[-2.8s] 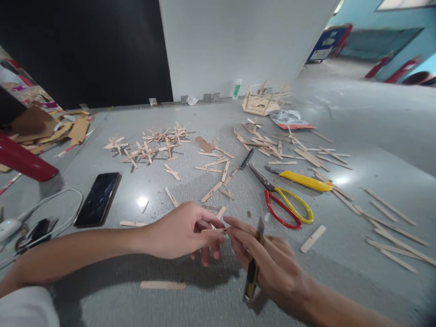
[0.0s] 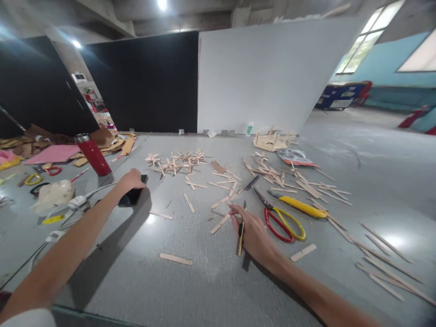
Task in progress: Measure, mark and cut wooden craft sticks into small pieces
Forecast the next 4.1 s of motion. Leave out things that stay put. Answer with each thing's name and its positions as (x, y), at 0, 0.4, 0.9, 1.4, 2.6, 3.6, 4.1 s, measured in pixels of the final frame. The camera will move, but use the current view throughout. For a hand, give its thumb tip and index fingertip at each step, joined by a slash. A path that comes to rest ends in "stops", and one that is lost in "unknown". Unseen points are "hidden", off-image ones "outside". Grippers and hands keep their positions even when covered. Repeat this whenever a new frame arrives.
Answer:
yellow and black utility knife: (240, 234) (240, 233) (240, 238) (237, 259) (242, 248) (241, 241) (244, 240)
black smartphone: (134, 191) (139, 182) stops
left hand: (154, 179)/(152, 174) (150, 176)/(146, 172) (148, 179)/(142, 173) (184, 210)/(190, 203) (188, 213)/(194, 210) (189, 215)/(194, 213) (194, 221)/(194, 223)
right hand: (234, 215)/(227, 208) (234, 215)/(227, 209) (233, 220)/(226, 213) (231, 235)/(221, 221) (232, 223)/(225, 212) (231, 218)/(227, 208) (235, 221)/(229, 206)

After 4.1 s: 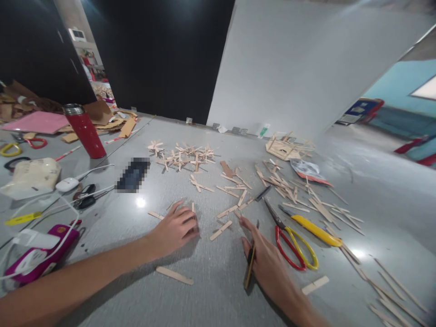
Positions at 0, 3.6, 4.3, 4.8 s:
yellow and black utility knife: (251, 260) (247, 227) stops
notched wooden craft stick: (193, 211) (197, 220) (197, 220) hidden
plain wooden craft stick: hidden hidden (234, 178) (208, 225)
left hand: (197, 229)/(195, 231) (184, 212)/(192, 190) (183, 210)/(191, 190) (194, 219)/(204, 205)
right hand: (245, 238)/(239, 219) (220, 314)/(195, 282) (230, 179)/(232, 173) (220, 237)/(216, 238)

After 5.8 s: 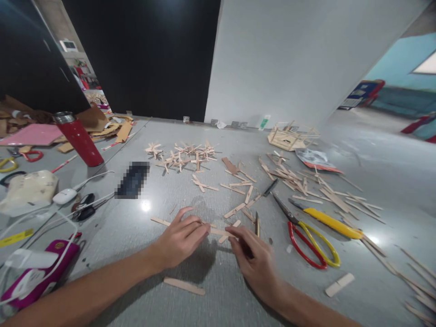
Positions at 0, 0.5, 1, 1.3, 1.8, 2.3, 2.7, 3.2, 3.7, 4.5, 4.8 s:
plain wooden craft stick: (216, 231) (216, 231) (216, 232) (216, 232) (217, 233) (217, 234) (218, 231) (217, 232) (222, 253) (216, 246) (213, 244)
black pen: (270, 189) (270, 189) (270, 189) (270, 189) (270, 189) (270, 189) (270, 189) (270, 189) (268, 192) (237, 217) (244, 235)
left hand: (205, 230)/(212, 229) (204, 230)/(212, 231) (205, 231)/(212, 231) (205, 231)/(213, 230) (206, 233)/(214, 231) (205, 233)/(215, 232) (205, 229)/(214, 226) (204, 229)/(212, 228) (197, 257)/(204, 251) (205, 265)/(205, 255) (202, 265)/(204, 253)
right hand: (233, 237)/(225, 234) (232, 238)/(225, 236) (229, 239)/(224, 238) (230, 239)/(223, 237) (231, 240)/(223, 237) (232, 241)/(223, 239) (230, 239)/(222, 236) (240, 224)/(231, 216) (263, 190)/(264, 181) (224, 216)/(218, 208) (214, 229)/(216, 240)

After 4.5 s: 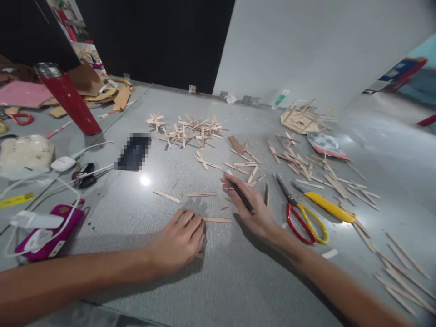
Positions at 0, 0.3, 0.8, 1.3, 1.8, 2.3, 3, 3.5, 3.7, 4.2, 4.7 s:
plain wooden craft stick: (217, 220) (214, 217) (207, 215) stops
black pen: (241, 195) (246, 211) (243, 214) (243, 213) (242, 214) (242, 214) (242, 214) (240, 215) (247, 198) (244, 214) (243, 216)
left hand: (205, 235)/(205, 227) (202, 235)/(205, 225) (203, 244)/(209, 233) (202, 246)/(207, 233) (206, 255)/(208, 242) (204, 251)/(207, 238) (203, 249)/(206, 238) (203, 250)/(206, 239) (203, 250)/(206, 239) stops
right hand: (228, 194)/(221, 186) (216, 205)/(217, 214) (208, 211)/(221, 220) (209, 211)/(225, 226) (209, 213)/(225, 227) (210, 213)/(225, 228) (211, 213)/(225, 230) (211, 215)/(227, 231) (219, 196)/(234, 214) (212, 210)/(228, 229) (210, 215)/(226, 229)

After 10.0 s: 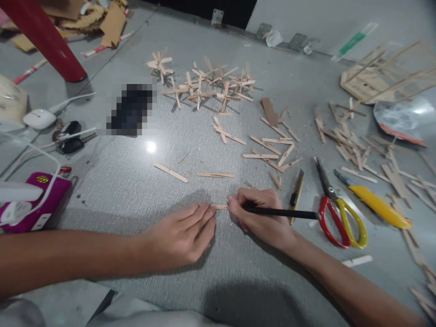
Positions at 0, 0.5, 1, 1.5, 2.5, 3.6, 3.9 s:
black pen: (277, 213) (275, 208) (274, 211) (277, 207) (269, 210) stops

